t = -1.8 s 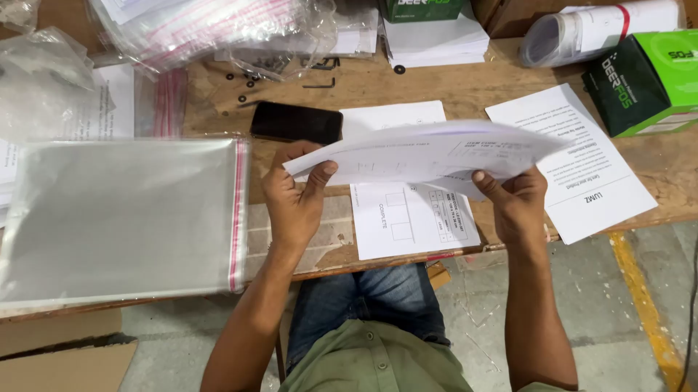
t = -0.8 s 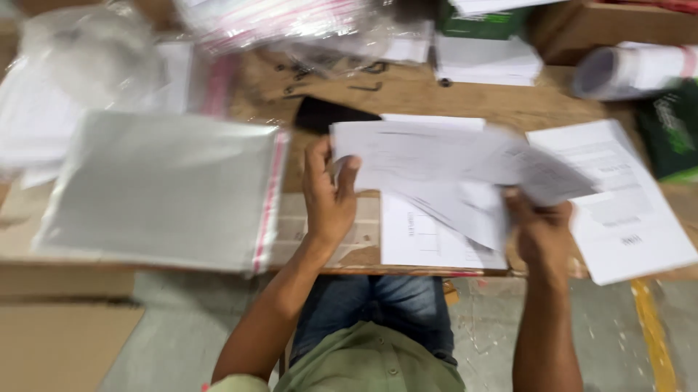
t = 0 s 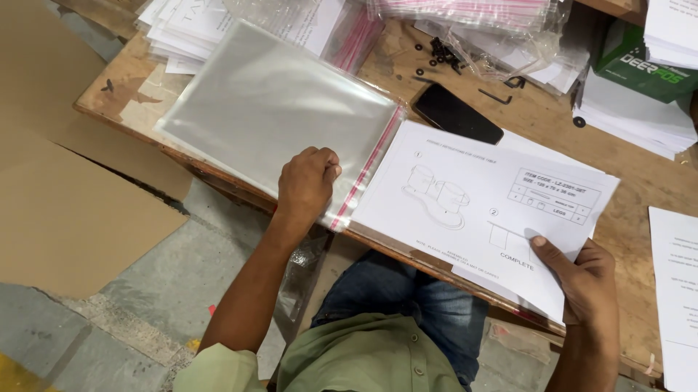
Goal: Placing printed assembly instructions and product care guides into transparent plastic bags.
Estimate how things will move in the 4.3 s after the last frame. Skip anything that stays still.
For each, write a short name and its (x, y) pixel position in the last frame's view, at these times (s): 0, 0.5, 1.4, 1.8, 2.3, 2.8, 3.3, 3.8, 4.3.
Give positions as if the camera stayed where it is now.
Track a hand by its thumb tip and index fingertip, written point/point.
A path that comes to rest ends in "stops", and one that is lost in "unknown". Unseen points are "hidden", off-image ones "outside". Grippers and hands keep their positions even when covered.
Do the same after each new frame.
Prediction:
paired instruction and care sheets: (485, 212) (475, 207) (441, 184) (401, 165) (327, 145) (292, 129) (270, 126) (274, 131) (258, 134)
clear plastic bag with pink strip: (281, 123) (284, 122) (288, 120) (288, 120) (294, 128) (307, 124) (298, 125) (299, 124) (283, 133)
left hand: (340, 166)/(334, 163) (349, 186)/(335, 169) (329, 185)/(333, 175) (337, 184)/(345, 173) (336, 183)/(346, 172) (361, 191)/(384, 159) (374, 192)/(394, 172) (262, 171)/(195, 167) (277, 189)/(256, 166)
right hand: (541, 240)/(541, 230) (529, 236)/(531, 226) (496, 206)/(489, 198) (447, 196)/(441, 182) (396, 184)/(384, 174) (381, 181)/(372, 181) (368, 168)/(365, 161) (347, 147)/(347, 148) (347, 177)/(348, 168)

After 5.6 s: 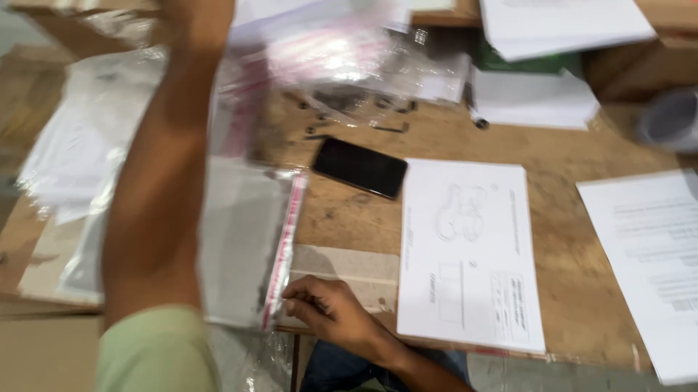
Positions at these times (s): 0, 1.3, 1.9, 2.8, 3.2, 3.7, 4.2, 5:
assembly instruction sheet: (469, 253) (469, 253) (469, 253) (459, 228) (464, 229) (462, 219) (459, 219) (467, 177)
LUMZ care guide sheet: (652, 267) (652, 267) (652, 267) (652, 267) (652, 267) (652, 267) outside outside
right hand: (288, 306)/(285, 296) (524, 342)/(537, 324) (525, 324)/(547, 290) (503, 310)/(508, 285) (509, 303)/(543, 274) (669, 350)/(687, 313) outside/(666, 307) (649, 310)/(639, 307)

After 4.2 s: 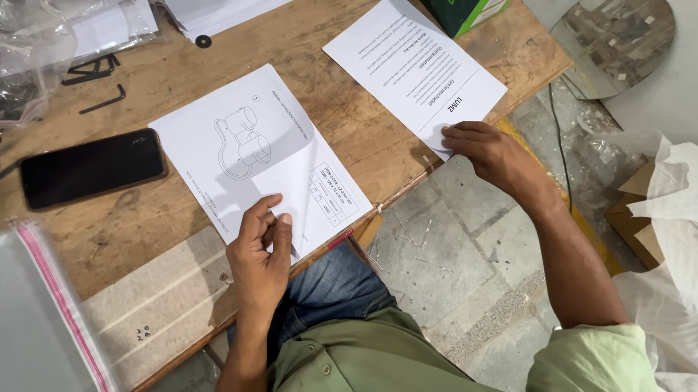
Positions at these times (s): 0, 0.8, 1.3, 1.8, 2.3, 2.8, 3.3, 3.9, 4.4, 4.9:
assembly instruction sheet: (256, 163) (223, 119) (220, 148) (301, 178) (281, 146) (262, 145) (282, 146) (214, 170) (174, 200) (136, 231)
LUMZ care guide sheet: (414, 74) (374, 91) (313, 197) (387, 219) hidden hidden hidden hidden hidden hidden
clear plastic bag with pink strip: (41, 327) (41, 327) (41, 327) (41, 327) (41, 327) (41, 327) (41, 327) outside outside outside
left hand: (289, 218)/(279, 198) (285, 230)/(274, 210) (308, 240)/(301, 225) (213, 265)/outside (167, 219)/(120, 200) (163, 219)/(135, 213) (132, 230)/(115, 224) (42, 364)/(4, 371) outside outside
right hand: (474, 154)/(444, 142) (412, 160)/(406, 162) (323, 217)/(315, 195) (406, 164)/(408, 153) (371, 120)/(374, 105) (337, 149)/(338, 119) (339, 141)/(337, 124) (252, 192)/(247, 177) (212, 197)/(210, 190) (168, 238)/(162, 227)

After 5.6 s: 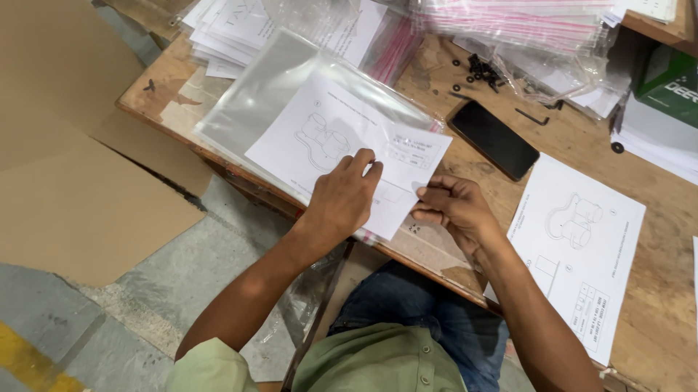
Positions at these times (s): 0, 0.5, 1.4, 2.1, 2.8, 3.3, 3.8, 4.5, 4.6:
assembly instruction sheet: (349, 155) (322, 134) (319, 117) (311, 125) (303, 120) (300, 117) outside hidden hidden
clear plastic bag with pink strip: (318, 131) (322, 136) (329, 130) (326, 134) (321, 131) (316, 131) outside hidden hidden
left hand: (363, 189)/(373, 168) (365, 193)/(380, 166) (367, 193)/(378, 157) (361, 196)/(371, 162) (349, 204)/(359, 170) (361, 214)/(349, 180) (340, 217)/(326, 196) (400, 249)/(403, 241) (472, 295)/(480, 277)
right hand: (422, 192)/(415, 185) (392, 171)/(390, 172) (377, 167)/(380, 164) (371, 169)/(366, 170) (418, 133)/(409, 123) (390, 107)/(394, 100) outside (617, 67)/(610, 70) (651, 137)/(647, 135)

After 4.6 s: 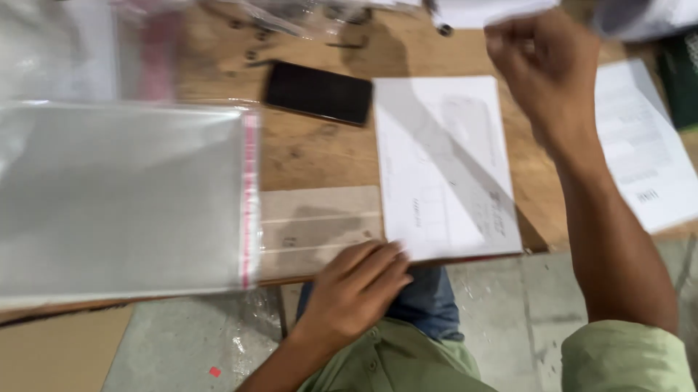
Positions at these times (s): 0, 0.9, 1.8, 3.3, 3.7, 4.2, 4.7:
assembly instruction sheet: (447, 167) (447, 167) (447, 167) (453, 187) (447, 166) (442, 157) (503, 139)
LUMZ care guide sheet: (638, 147) (638, 147) (638, 147) (638, 147) (638, 147) outside outside
left hand: (400, 278)/(399, 259) (490, 261)/(486, 236) (492, 266)/(485, 242) (471, 271)/(480, 255) (466, 231)/(474, 217) (461, 229)/(475, 221) (501, 246)/(530, 223)
right hand: (493, 36)/(489, 34) (542, 257)/(548, 236) (538, 262)/(542, 233) (521, 283)/(520, 254) (655, 268)/outside outside (685, 251)/(686, 248)

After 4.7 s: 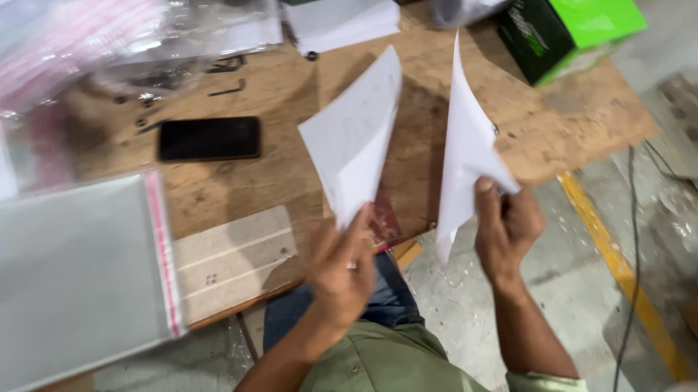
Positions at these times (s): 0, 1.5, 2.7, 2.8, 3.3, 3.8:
assembly instruction sheet: (354, 136) (272, 202) (336, 230) (342, 221) (225, 236) (254, 260)
LUMZ care guide sheet: (469, 147) (368, 168) (325, 184) (326, 173) (308, 170) hidden
left hand: (361, 238)/(365, 210) (232, 224)/(204, 222) (207, 246)/(218, 227) (241, 248)/(223, 232) (174, 266)/(140, 267) outside
right hand: (491, 180)/(495, 176) (455, 203)/(471, 168) (429, 224)/(450, 131) (431, 208)/(443, 137) (497, 126)/(519, 95) (379, 95)/(419, 60)

